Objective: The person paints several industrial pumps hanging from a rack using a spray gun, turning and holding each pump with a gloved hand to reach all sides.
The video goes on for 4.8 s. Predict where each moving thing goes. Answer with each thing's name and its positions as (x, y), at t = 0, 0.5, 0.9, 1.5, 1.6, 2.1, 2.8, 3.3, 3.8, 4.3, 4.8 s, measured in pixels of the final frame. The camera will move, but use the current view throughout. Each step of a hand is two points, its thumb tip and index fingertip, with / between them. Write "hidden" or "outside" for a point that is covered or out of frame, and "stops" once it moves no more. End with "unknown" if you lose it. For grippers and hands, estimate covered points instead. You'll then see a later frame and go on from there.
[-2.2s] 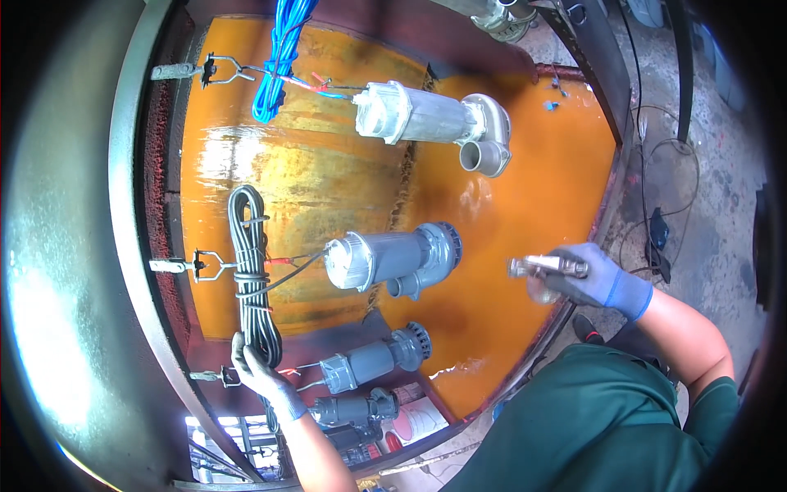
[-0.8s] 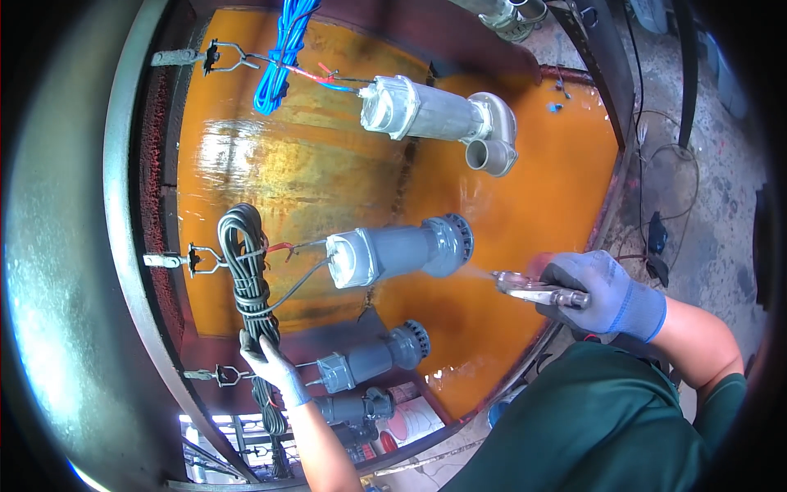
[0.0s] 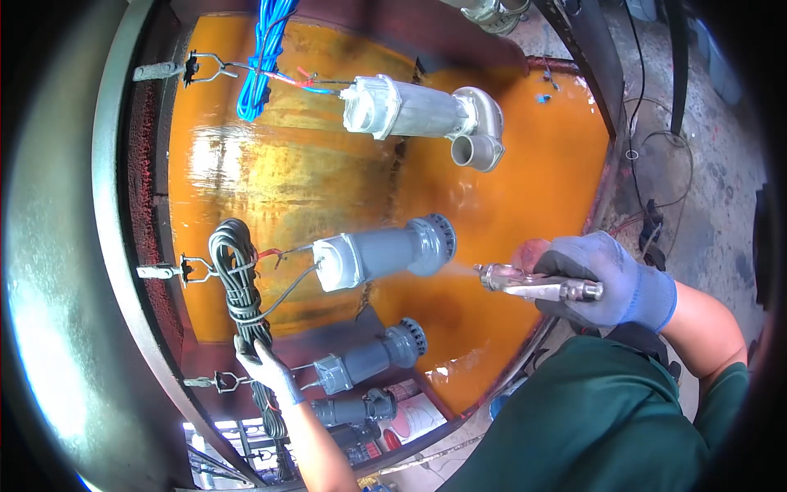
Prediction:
metal paint spray gun: (535, 284) (550, 270) (538, 302) (534, 311) (531, 280) (474, 248) (362, 243) (388, 297) (355, 287) (354, 237) (301, 271)
grey pump with coiled black cable: (381, 253) (386, 252) (394, 254) (378, 263) (367, 266) (314, 299) (313, 316) (316, 317) (375, 264) stops
left hand: (254, 342)/(238, 337) (253, 336)/(236, 331) (222, 303)/(200, 287) (213, 291)/(225, 278) (215, 298)/(228, 288) (239, 313)/(235, 296) (257, 321)/(245, 303) (246, 326)/(239, 309) (418, 336)/(422, 331) (529, 396)/(530, 396) (526, 382)/(528, 380)
right hand: (545, 302)/(552, 277) (556, 286)/(564, 265) (545, 314)/(551, 296) (540, 325)/(543, 310) (537, 300)/(544, 288) (483, 282)/(484, 264) (383, 288)/(379, 253) (393, 315)/(388, 283) (373, 316)/(363, 284) (376, 273)/(379, 247) (316, 300)/(319, 273)

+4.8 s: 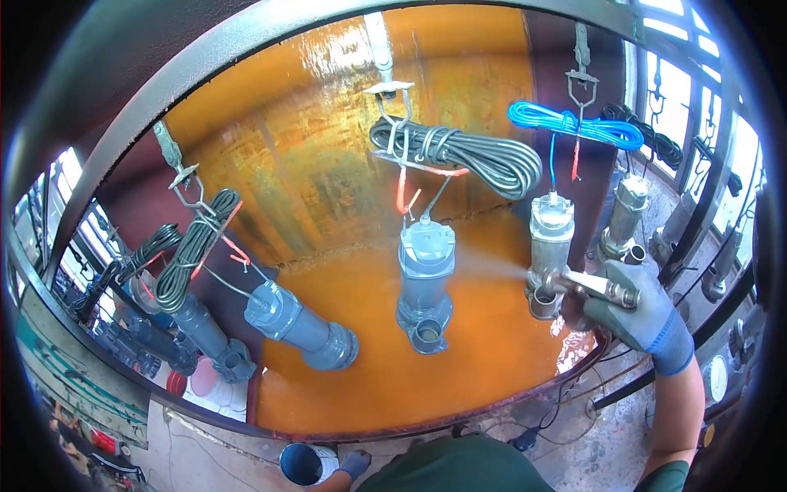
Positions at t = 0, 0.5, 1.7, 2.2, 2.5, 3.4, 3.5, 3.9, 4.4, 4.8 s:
metal paint spray gun: (590, 287) (598, 288) (552, 359) (559, 378) (580, 353) (613, 296) (615, 289) (607, 289) (559, 333) (577, 301)
left hand: (368, 459)/(367, 459) (357, 469)/(356, 470) (354, 394)/(358, 391) (331, 270)/(300, 214) (389, 277)/(375, 207) (315, 234)/(302, 199) (310, 232)/(300, 198) (315, 237)/(312, 222) (325, 252)/(323, 232) (320, 241)/(319, 226)
right hand: (589, 311)/(588, 297) (595, 313)/(595, 306) (561, 375)/(568, 359) (562, 390)/(561, 376) (580, 378)/(580, 360) (618, 313)/(622, 289) (618, 312)/(621, 290) (609, 328)/(619, 309) (569, 369)/(573, 337) (585, 332)/(590, 318)

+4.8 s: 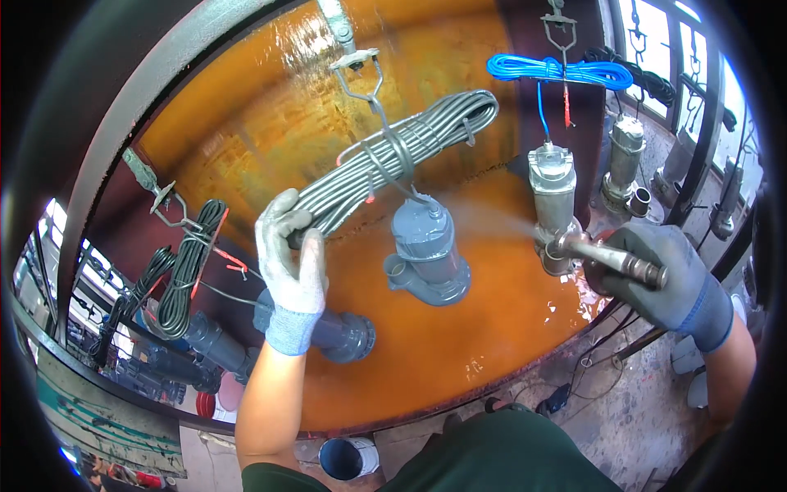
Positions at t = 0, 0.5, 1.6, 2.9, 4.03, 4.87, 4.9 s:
metal paint spray gun: (596, 255) (624, 302) (601, 278) (578, 163) (612, 237) (536, 341) (538, 352)
grey pump with coiled black cable: (428, 251) (439, 257) (435, 256) (441, 257) (450, 261) (437, 250) (436, 251)
left hand: (310, 235)/(306, 218) (304, 201)/(282, 170) (367, 159)/(378, 151) (309, 168)/(302, 144) (319, 178)/(314, 156) (352, 192)/(348, 169) (352, 192)/(349, 169)
right hand: (610, 288)/(613, 272) (631, 326)/(628, 319) (612, 313)/(605, 282) (582, 186)/(580, 178) (615, 258)/(610, 249) (552, 352)/(564, 330) (554, 364)/(565, 342)

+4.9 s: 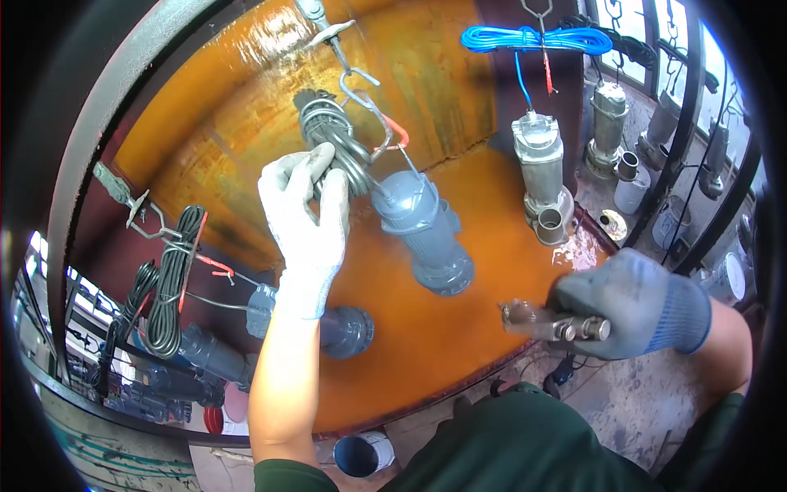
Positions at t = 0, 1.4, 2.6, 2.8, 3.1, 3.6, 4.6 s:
metal paint spray gun: (551, 322) (582, 357) (539, 176) (520, 154) (565, 191) (591, 283) (543, 337)
grey pump with coiled black cable: (424, 232) (460, 229) (450, 228) (440, 218) (425, 222) (469, 225) (458, 217)
left hand: (333, 176)/(328, 151) (294, 190)/(283, 160) (289, 181)/(284, 162) (282, 177)/(284, 159) (259, 161)/(261, 143) (395, 103)/(378, 59) (417, 96)/(430, 90)
right hand: (569, 333)/(577, 309) (579, 372)/(579, 357) (543, 187)/(543, 168) (518, 171)/(527, 151) (569, 210)/(561, 209) (597, 296)/(596, 289) (550, 351)/(548, 336)

